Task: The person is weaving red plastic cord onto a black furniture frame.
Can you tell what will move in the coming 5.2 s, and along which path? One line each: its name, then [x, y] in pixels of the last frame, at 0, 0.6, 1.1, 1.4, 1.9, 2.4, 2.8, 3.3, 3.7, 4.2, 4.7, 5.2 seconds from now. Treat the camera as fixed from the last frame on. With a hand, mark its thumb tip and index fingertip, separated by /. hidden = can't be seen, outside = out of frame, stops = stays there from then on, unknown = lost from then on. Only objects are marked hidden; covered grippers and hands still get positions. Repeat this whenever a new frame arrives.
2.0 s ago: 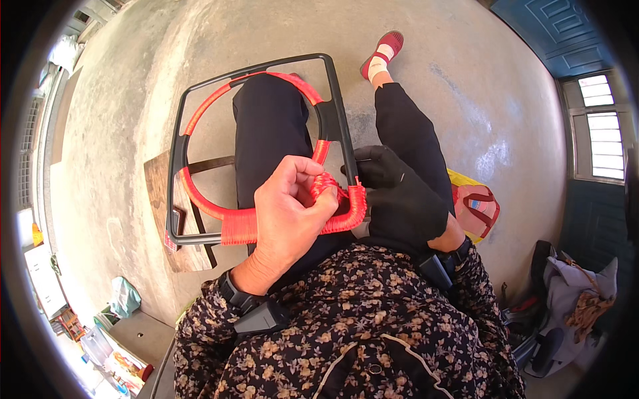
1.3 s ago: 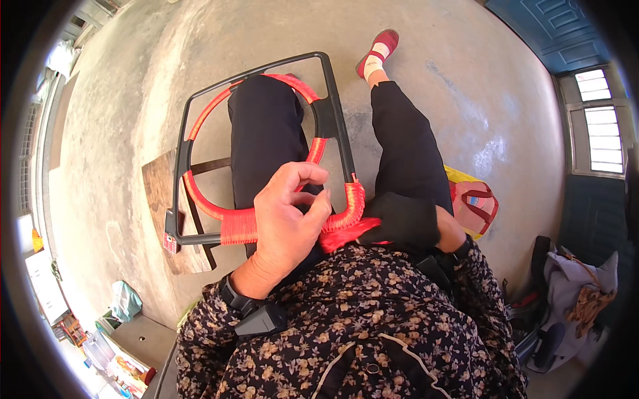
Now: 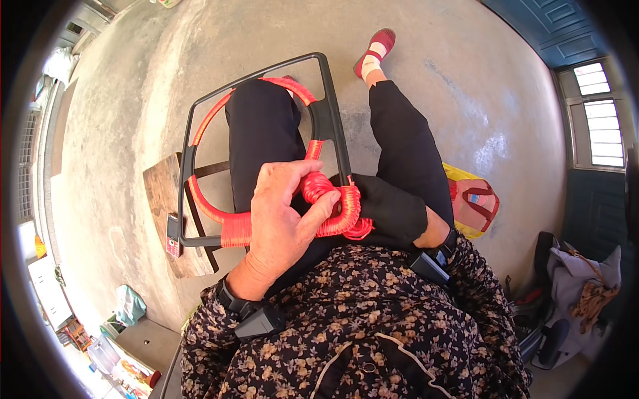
black metal frame with red-wrapped ring: [265, 150] [264, 151] [258, 157] [262, 155] [263, 151] [252, 157] [253, 158] [254, 157] stops
bundle of red plastic cord: [327, 198] [317, 185] [400, 167] [437, 196] [471, 209] [382, 216] [407, 218] [419, 202] [418, 194] [299, 170] [315, 167] [396, 171]
left hand: [329, 196]/[315, 167] [328, 196]/[307, 157] [318, 197]/[308, 169] [351, 235]/[337, 218] [345, 211]/[330, 183] [332, 218]/[327, 193] [331, 216]/[330, 198] [345, 225]/[335, 214] [345, 213]/[339, 201] [311, 178]/[303, 153] [324, 196]/[315, 165] [326, 192]/[313, 173]
right hand: [343, 208]/[322, 189] [334, 194]/[328, 151] [413, 176]/[408, 146] [441, 192]/[430, 169] [474, 208]/[461, 179] [364, 207]/[353, 204] [395, 211]/[390, 200] [428, 173]/[425, 180] [431, 165]/[427, 161] [346, 205]/[328, 188] [339, 210]/[324, 197] [414, 175]/[405, 156]

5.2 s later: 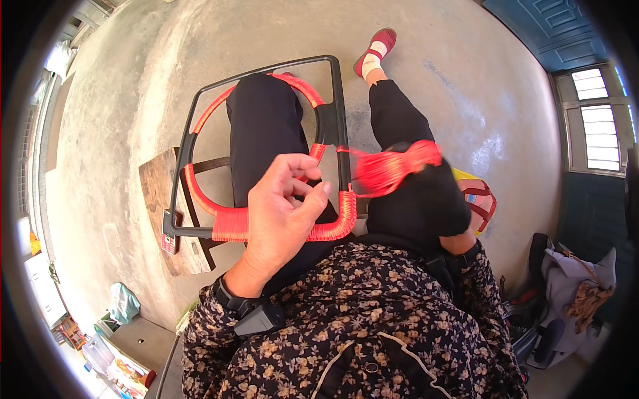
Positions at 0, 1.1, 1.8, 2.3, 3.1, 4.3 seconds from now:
bundle of red plastic cord: [396, 167] [412, 210] [391, 197] [396, 200] [384, 204] [385, 215]
left hand: [328, 186]/[314, 167] [345, 207]/[336, 190] [347, 208]/[339, 197] [345, 207]/[336, 196] [346, 211]/[335, 202] [356, 201]/[353, 214]
right hand: [414, 171]/[405, 152] [392, 201]/[384, 193] [368, 210]/[370, 191] [377, 211]/[384, 200] [360, 218]/[375, 202] [367, 225]/[370, 202]

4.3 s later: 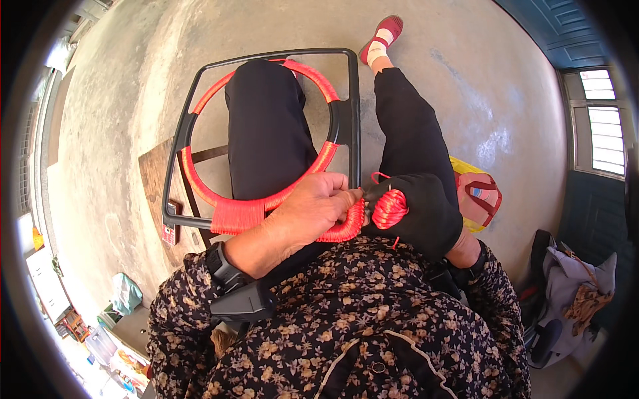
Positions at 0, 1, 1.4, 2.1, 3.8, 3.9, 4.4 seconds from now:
bundle of red plastic cord: [390, 208] [399, 200] [399, 203] [506, 192] [473, 200] [492, 207] [380, 193]
left hand: [361, 193]/[357, 206] [363, 192]/[356, 203] [366, 192]/[361, 198] [355, 169]/[355, 181] [337, 195]/[319, 153] [340, 198]/[321, 155] [347, 205]/[328, 169]
right hand: [372, 218]/[375, 195] [365, 192]/[381, 197] [354, 204]/[373, 199] [530, 182]/[521, 182] [463, 196]/[462, 182] [486, 198]/[482, 191] [358, 188]/[348, 176]

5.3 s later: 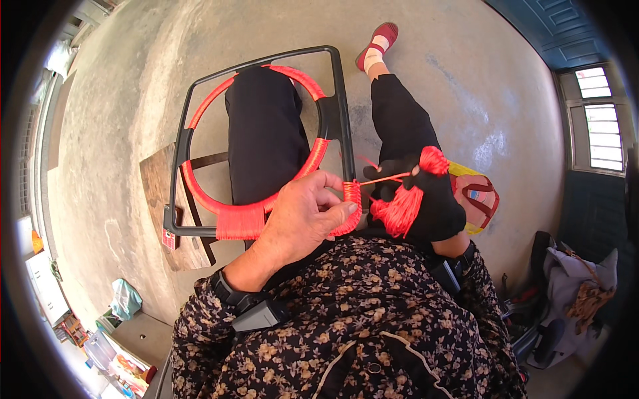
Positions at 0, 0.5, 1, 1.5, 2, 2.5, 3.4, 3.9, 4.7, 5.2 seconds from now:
black metal frame with red-wrapped ring: [260, 142] [266, 139] [268, 146] [262, 131] [266, 141] [287, 90] [341, 140] [345, 135] [357, 152] [360, 148]
bundle of red plastic cord: [411, 193] [409, 193] [386, 204] [386, 205] [447, 217] [439, 211] [454, 200] [471, 201] [439, 153] [355, 159]
left hand: [351, 208]/[341, 192] [360, 212]/[341, 185] [356, 249]/[344, 203] [354, 236]/[342, 199] [349, 206]/[340, 187] [351, 176]/[344, 193] [358, 219]/[351, 198] [369, 211]/[370, 197] [341, 188]/[370, 201] [316, 160]/[348, 174]
right hand: [411, 174]/[407, 173] [397, 178]/[395, 173] [360, 216]/[367, 195] [360, 208]/[365, 196] [457, 203]/[448, 197] [425, 219]/[435, 198] [466, 178]/[460, 174] [481, 178]/[476, 178] [424, 139]/[435, 130] [378, 169]/[358, 146]

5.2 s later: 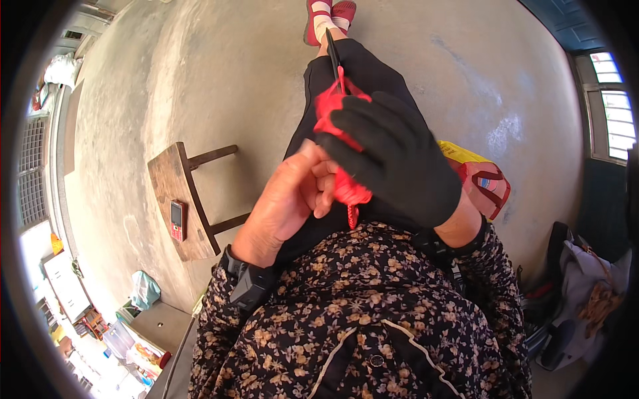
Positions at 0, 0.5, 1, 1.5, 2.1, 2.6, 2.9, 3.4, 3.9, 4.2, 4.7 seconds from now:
bundle of red plastic cord: [339, 140] [328, 153] [339, 164] [483, 185] [385, 204] [381, 195] [384, 198] [379, 202] [376, 204] [377, 204] [439, 164]
left hand: [303, 144]/[338, 156] [322, 156]/[322, 162] [348, 186]/[349, 173] [321, 151]/[371, 207] [264, 224]/[286, 219] [301, 191]/[295, 166] [328, 187]/[325, 149] [340, 199]/[343, 183] [321, 196]/[320, 208] [287, 165]/[288, 191] [271, 204]/[272, 233]
right hand: [365, 150]/[340, 127] [365, 177]/[362, 164] [356, 198]/[365, 177] [544, 142]/[485, 121] [369, 183]/[353, 193] [364, 171]/[348, 176] [368, 172]/[357, 177] [361, 181]/[356, 187] [349, 199]/[344, 199] [348, 204]/[345, 201] [455, 138]/[434, 127]

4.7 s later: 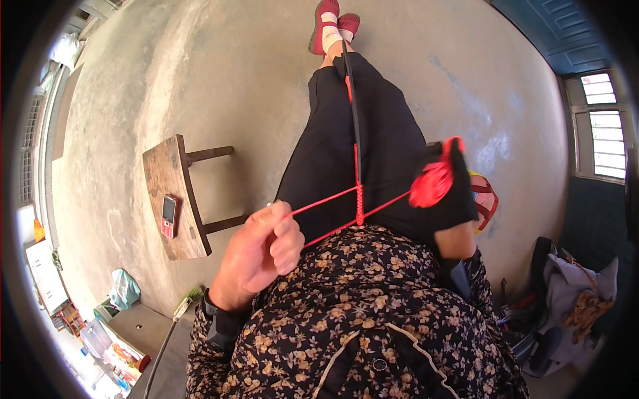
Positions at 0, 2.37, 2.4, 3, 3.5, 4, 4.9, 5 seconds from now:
bundle of red plastic cord: [437, 176] [337, 198] [336, 199] [269, 139] [368, 181] [519, 232] [368, 200] [369, 201]
left hand: [278, 202]/[277, 232] [361, 199]/[362, 181] [361, 198]/[362, 180] [266, 131]/[275, 112] [357, 191]/[358, 140] [310, 105]/[405, 125] [278, 189]/[306, 187] [264, 197]/[294, 189]
right hand: [454, 151]/[434, 140] [432, 224]/[440, 206] [433, 226]/[440, 208] [472, 127]/[459, 122] [378, 194]/[379, 158] [567, 218]/[531, 212] [351, 226]/[347, 200] [353, 226]/[351, 197]

